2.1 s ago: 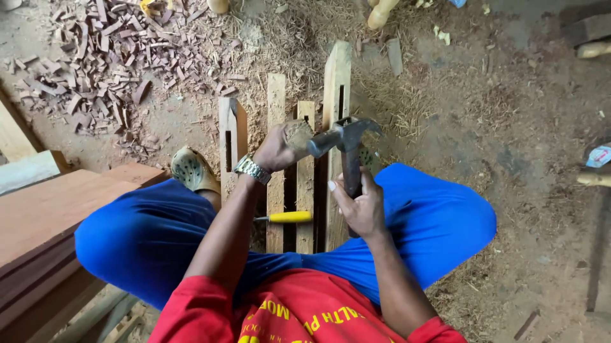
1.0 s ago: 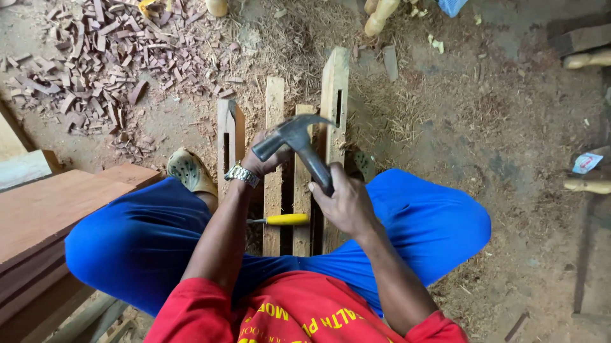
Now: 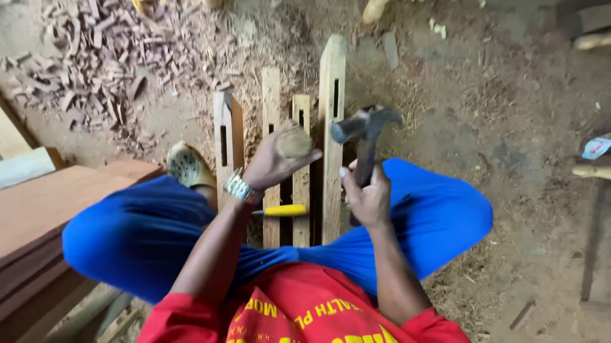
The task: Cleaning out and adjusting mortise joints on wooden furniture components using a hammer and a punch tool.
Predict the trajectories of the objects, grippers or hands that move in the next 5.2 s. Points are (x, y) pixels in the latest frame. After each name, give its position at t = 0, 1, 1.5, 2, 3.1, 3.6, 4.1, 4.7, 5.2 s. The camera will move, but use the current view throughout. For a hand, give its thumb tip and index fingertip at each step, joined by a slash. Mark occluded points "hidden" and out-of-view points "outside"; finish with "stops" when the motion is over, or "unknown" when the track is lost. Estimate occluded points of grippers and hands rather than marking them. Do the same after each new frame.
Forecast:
claw hammer: (368, 145) (386, 176) (392, 178) (384, 172) (356, 178) (350, 163) (320, 162) (349, 189) (326, 164)
wide chisel with wooden handle: (292, 146) (296, 198) stops
yellow-handled punch tool: (283, 211) (249, 228) (275, 136) (276, 122) (279, 137) (290, 152) (284, 154) (280, 162) (277, 154)
left hand: (311, 162)/(305, 146) (297, 230)/(294, 222) (290, 143)/(283, 135) (287, 137)/(292, 125) (302, 147)/(290, 149) (306, 161)/(293, 161) (300, 162)/(293, 162) (299, 165)/(286, 165) (293, 158)/(288, 155)
right hand: (343, 177)/(352, 177) (354, 190)/(364, 191) (361, 189)/(370, 187) (355, 183)/(365, 180) (335, 190)/(344, 190) (331, 187)/(344, 181) (319, 194)/(335, 186) (320, 195)/(334, 185) (316, 192)/(330, 175)

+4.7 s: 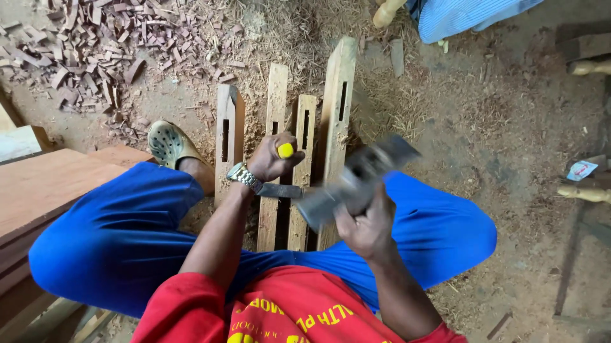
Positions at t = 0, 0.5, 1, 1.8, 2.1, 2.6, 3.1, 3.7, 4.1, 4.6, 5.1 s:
claw hammer: (361, 186) (337, 157) (317, 153) (330, 153) (344, 147) (342, 147) (342, 148) (308, 135) (334, 155) (329, 139) (314, 126)
yellow-handled punch tool: (285, 151) (283, 142) (289, 98) (250, 111) (253, 91) (268, 76) (271, 95) (284, 115) (283, 115) (286, 111) (282, 127)
left hand: (303, 154)/(289, 153) (298, 147)/(292, 143) (302, 109)/(301, 112) (277, 105)/(264, 114) (272, 96)/(264, 92) (292, 77)/(276, 74) (294, 101)/(281, 102) (299, 121)/(294, 115) (302, 115)/(287, 119) (301, 119)/(296, 107) (292, 117)/(293, 121)
right hand: (330, 190)/(345, 181) (325, 186)/(341, 170) (318, 185)/(331, 181) (319, 181)/(333, 180) (326, 178)/(339, 174) (327, 173)/(338, 170) (326, 174)/(340, 171) (305, 159)/(318, 155) (308, 155)/(322, 149) (311, 152)/(323, 145) (307, 159)/(322, 159)

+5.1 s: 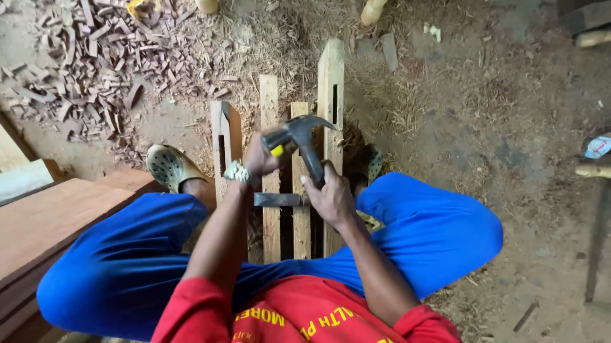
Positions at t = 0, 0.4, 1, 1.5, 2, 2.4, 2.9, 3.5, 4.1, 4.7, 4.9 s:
claw hammer: (306, 148) (329, 152) (333, 149) (335, 151) (337, 156) (342, 155) (338, 153) (340, 162) (343, 163) (337, 120) (319, 80)
yellow-handled punch tool: (277, 150) (257, 85) (259, 102) (256, 89) (261, 89) (261, 102) (258, 91) (267, 102) (262, 108) (263, 109) (265, 104)
left hand: (286, 138)/(287, 143) (274, 84)/(274, 86) (275, 98)/(268, 109) (276, 89)/(264, 90) (277, 79)/(272, 91) (270, 97)/(271, 99) (279, 90)/(270, 96) (281, 90)/(277, 96) (269, 107)/(277, 120) (280, 104)/(274, 108) (281, 102)/(276, 106)
right hand: (304, 181)/(319, 179) (318, 181)/(329, 180) (319, 177)/(329, 174) (321, 179)/(330, 178) (320, 178)/(327, 175) (322, 178)/(329, 174) (321, 180)/(327, 177) (319, 180)/(325, 180) (322, 188)/(329, 186) (329, 152)/(341, 140) (321, 115)/(328, 89)

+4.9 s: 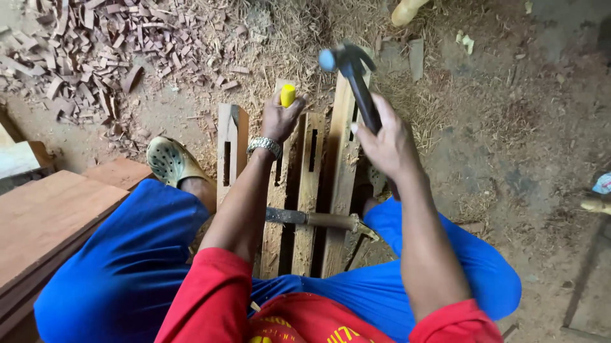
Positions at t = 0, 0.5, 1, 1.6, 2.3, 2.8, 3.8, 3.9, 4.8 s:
claw hammer: (359, 86) (314, 78) (310, 84) (313, 101) (341, 75) (351, 51) (337, 70) stops
yellow-handled punch tool: (287, 95) (286, 94) (294, 128) (288, 123) (287, 97) (293, 102) (284, 112) (287, 106) (284, 110)
left hand: (305, 95)/(299, 99) (301, 96)/(296, 97) (311, 131)/(302, 134) (305, 125)/(299, 125) (308, 100)/(297, 105) (311, 111)/(306, 107) (306, 111)/(293, 118) (310, 108)/(297, 117) (305, 111)/(299, 114)
right hand: (356, 125)/(368, 96) (340, 95)/(330, 80) (336, 115)/(323, 91) (344, 129)/(328, 96) (347, 115)/(349, 75) (350, 91)/(352, 64) (345, 110)/(349, 67) stops

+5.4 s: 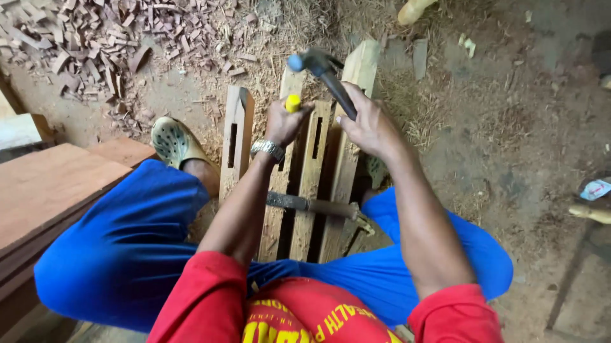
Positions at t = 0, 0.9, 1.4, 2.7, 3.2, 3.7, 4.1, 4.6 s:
claw hammer: (331, 83) (366, 183) (324, 192) (329, 180) (356, 180) (353, 182) (357, 184) (358, 186)
yellow-handled punch tool: (292, 103) (293, 157) hidden (299, 159) (306, 202) (289, 205) (283, 182) (281, 159)
left hand: (311, 113)/(304, 115) (317, 154)/(302, 163) (321, 167)/(314, 168) (313, 165)/(312, 165) (328, 196)/(319, 186) (298, 206)/(301, 202) (304, 182)/(308, 174) (307, 153)/(294, 160)
right hand: (341, 124)/(340, 88) (352, 213)/(368, 209) (333, 223)/(343, 194) (335, 216)/(346, 199) (349, 211)/(364, 210) (346, 213)/(362, 213) (346, 215)/(361, 212) (346, 217)/(359, 207)

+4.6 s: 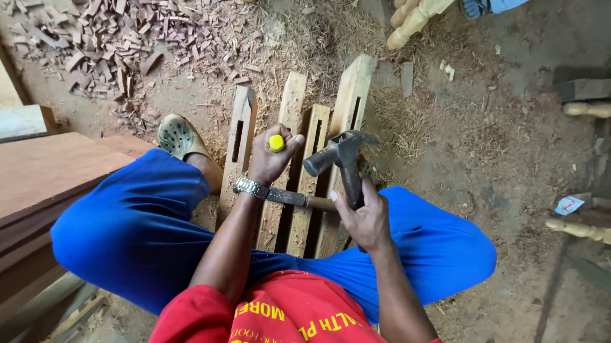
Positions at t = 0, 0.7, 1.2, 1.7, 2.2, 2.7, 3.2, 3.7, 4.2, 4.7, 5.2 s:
claw hammer: (347, 165) (319, 148) (301, 154) (305, 169) (309, 163) (316, 166) (346, 148) (352, 141) (364, 100) (308, 92) (305, 86)
yellow-handled punch tool: (276, 143) (264, 150) (272, 155) (279, 159) (287, 164) (285, 156) (291, 141) (275, 124) (283, 97) (286, 104) (285, 93)
left hand: (300, 137)/(288, 145) (287, 145)/(278, 149) (294, 155)/(293, 152) (300, 163)/(296, 159) (302, 163)/(301, 160) (307, 162)/(299, 165) (303, 133)/(301, 139) (300, 123)/(288, 127) (305, 96)/(294, 105) (305, 98)/(301, 97) (303, 97)/(299, 97)
right hand: (335, 194)/(347, 186) (316, 173)/(325, 152) (318, 180)/(323, 151) (324, 196)/(329, 168) (329, 193)/(332, 171) (331, 194)/(339, 178) (344, 175)/(353, 163) (345, 174)/(360, 154) (354, 129)/(370, 107) (334, 115)/(324, 79) (330, 112)/(317, 83)

